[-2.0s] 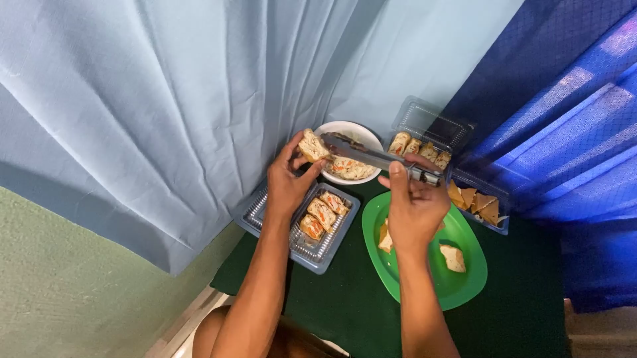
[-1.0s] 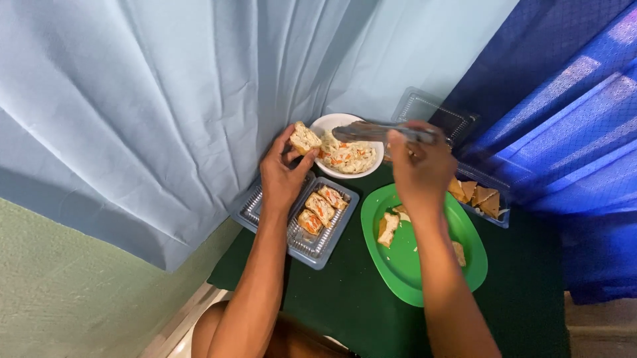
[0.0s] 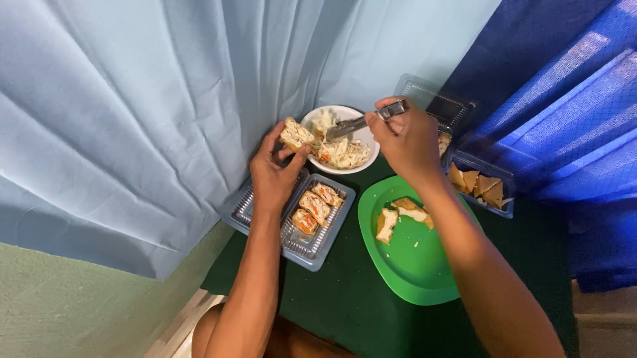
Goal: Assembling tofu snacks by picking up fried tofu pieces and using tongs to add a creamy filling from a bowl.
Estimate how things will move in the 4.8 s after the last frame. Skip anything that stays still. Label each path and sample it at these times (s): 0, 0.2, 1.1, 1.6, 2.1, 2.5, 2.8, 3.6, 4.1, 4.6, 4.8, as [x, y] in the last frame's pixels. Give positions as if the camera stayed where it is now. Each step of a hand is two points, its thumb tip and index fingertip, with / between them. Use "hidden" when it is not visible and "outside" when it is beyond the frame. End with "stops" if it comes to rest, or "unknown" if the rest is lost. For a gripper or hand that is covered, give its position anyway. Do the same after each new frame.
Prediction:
metal tongs: [365, 120] [370, 118] [389, 127] [378, 117] [377, 133] [361, 115] [365, 125] [343, 145] [365, 139] [388, 128] [367, 133]
right hand: [368, 116]/[373, 113] [371, 112]/[387, 110] [391, 118]/[409, 126] [387, 111]/[398, 113] [378, 135]/[386, 126] [367, 108]/[379, 109] [374, 123]/[375, 115] [349, 152]/[351, 132] [364, 146]/[369, 127] [389, 118]/[403, 122] [369, 124]/[376, 144]

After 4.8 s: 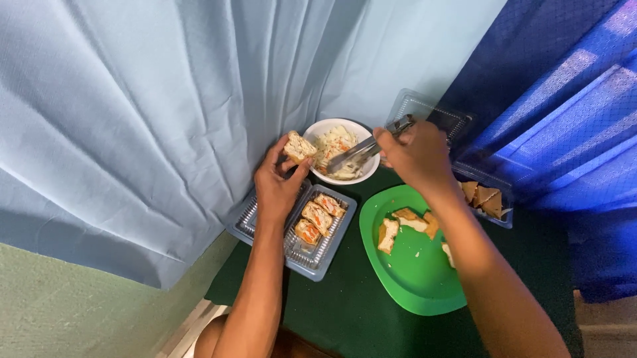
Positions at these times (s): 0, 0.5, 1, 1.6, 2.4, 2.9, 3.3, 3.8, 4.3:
fried tofu piece with filling: [300, 148] [300, 148] [299, 152] [302, 154] [310, 156] stops
metal tongs: [369, 144] [383, 124] [390, 148] [400, 175] [396, 173] [381, 172] [373, 176] [381, 174] [368, 178]
left hand: [315, 161]/[289, 135] [316, 163]/[289, 136] [315, 168]/[288, 140] [318, 168]/[292, 138] [321, 175]/[299, 141] stops
right hand: [371, 135]/[379, 155] [386, 120]/[400, 115] [406, 153]/[413, 147] [410, 180]/[423, 171] [424, 181]/[434, 176] [411, 179]/[421, 174] [398, 180]/[405, 176] [406, 181]/[416, 175] [390, 184]/[398, 179]

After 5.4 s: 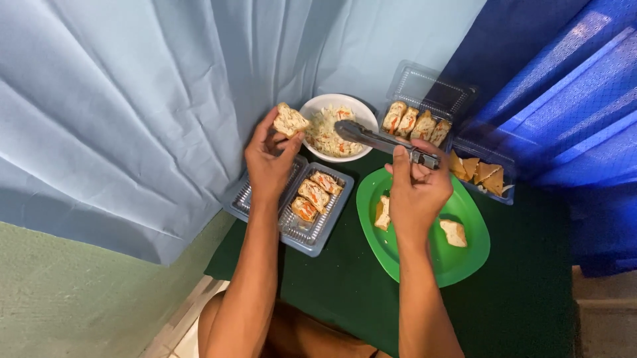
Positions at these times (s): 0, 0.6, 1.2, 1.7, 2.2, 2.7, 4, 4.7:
fried tofu piece with filling: [290, 121] [270, 143] [264, 151] [308, 129] [306, 129] [296, 128] [289, 130] [291, 131]
metal tongs: [385, 144] [325, 172] [356, 153] [381, 146] [388, 141] [358, 147] stops
left hand: [303, 137]/[276, 111] [287, 161]/[255, 125] [278, 167]/[248, 137] [323, 149]/[302, 116] [319, 146]/[295, 113] [308, 143]/[279, 114] stops
right hand: [401, 150]/[413, 146] [336, 178]/[346, 160] [383, 153]/[392, 144] [411, 150]/[425, 145] [420, 151]/[433, 146] [362, 157]/[374, 142] [372, 152]/[385, 144] [370, 152]/[383, 141]

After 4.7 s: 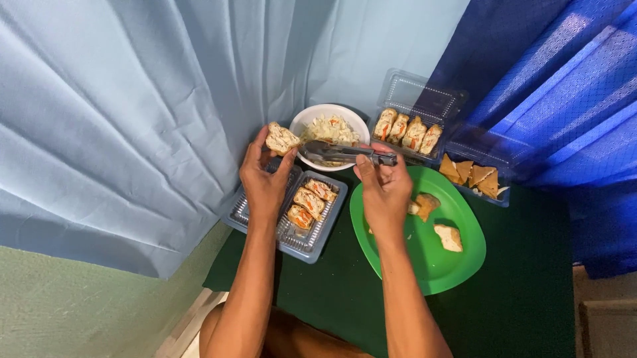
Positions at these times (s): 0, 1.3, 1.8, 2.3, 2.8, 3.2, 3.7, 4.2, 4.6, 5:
fried tofu piece with filling: [282, 139] [293, 144] [293, 144] [294, 144] [302, 154] [302, 158] [301, 152] [278, 138] stops
metal tongs: [349, 154] [359, 150] [362, 152] [365, 154] [368, 157] [367, 160] [377, 155] [363, 151] [341, 132] [349, 134]
left hand: [297, 151]/[266, 125] [308, 159]/[284, 130] [307, 159]/[283, 131] [285, 152]/[282, 132] [299, 162]/[288, 134] [302, 165]/[296, 141] [304, 171]/[292, 142] [288, 154]/[271, 132] stops
right hand: [359, 157]/[372, 145] [394, 152]/[406, 145] [392, 154]/[405, 148] [396, 154]/[407, 149] [399, 158]/[411, 149] [393, 161]/[405, 149] [410, 159]/[424, 147] [371, 152]/[391, 142] [341, 131]/[353, 120] [357, 132]/[374, 121]

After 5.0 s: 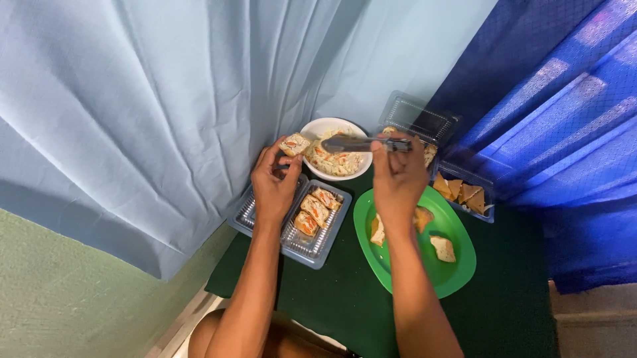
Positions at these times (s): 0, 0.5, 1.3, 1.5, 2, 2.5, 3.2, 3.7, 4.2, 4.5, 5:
fried tofu piece with filling: [295, 145] [295, 144] [298, 150] [296, 150] [295, 148] [300, 151] [301, 154] stops
metal tongs: [366, 144] [353, 152] [392, 154] [393, 154] [352, 147] [378, 148] [390, 155] [372, 159] [385, 160] [385, 162] [374, 159]
right hand: [374, 143]/[390, 135] [359, 151]/[371, 146] [414, 156]/[426, 153] [415, 159]/[430, 154] [359, 146]/[374, 140] [397, 148]/[412, 144] [423, 158]/[437, 155] [407, 160]/[419, 155] [421, 161]/[432, 158] [421, 162]/[431, 160] [411, 161]/[420, 160]

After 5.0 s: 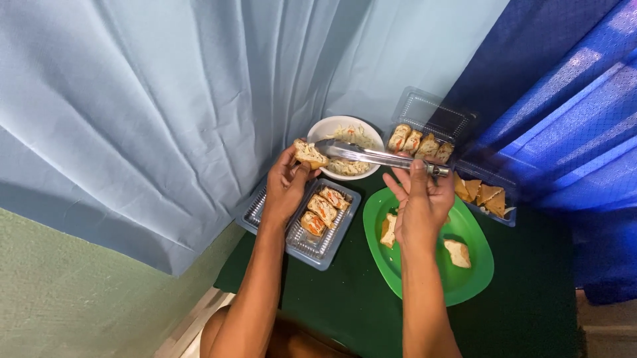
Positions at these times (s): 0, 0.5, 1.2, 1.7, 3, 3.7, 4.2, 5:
metal tongs: [381, 158] [384, 160] [378, 163] [386, 158] [375, 164] [388, 161] [372, 173] [387, 163]
left hand: [306, 164]/[304, 142] [307, 166]/[307, 143] [306, 167]/[307, 145] [305, 167]/[308, 146] [319, 179]/[310, 145] [323, 176]/[304, 144] [316, 165]/[302, 141] [304, 167]/[307, 145]
right hand: [420, 160]/[429, 158] [426, 161]/[434, 159] [411, 161]/[423, 158] [421, 161]/[436, 158] [400, 164]/[414, 159] [415, 165]/[432, 159] [379, 189]/[397, 176] [414, 167]/[432, 158]

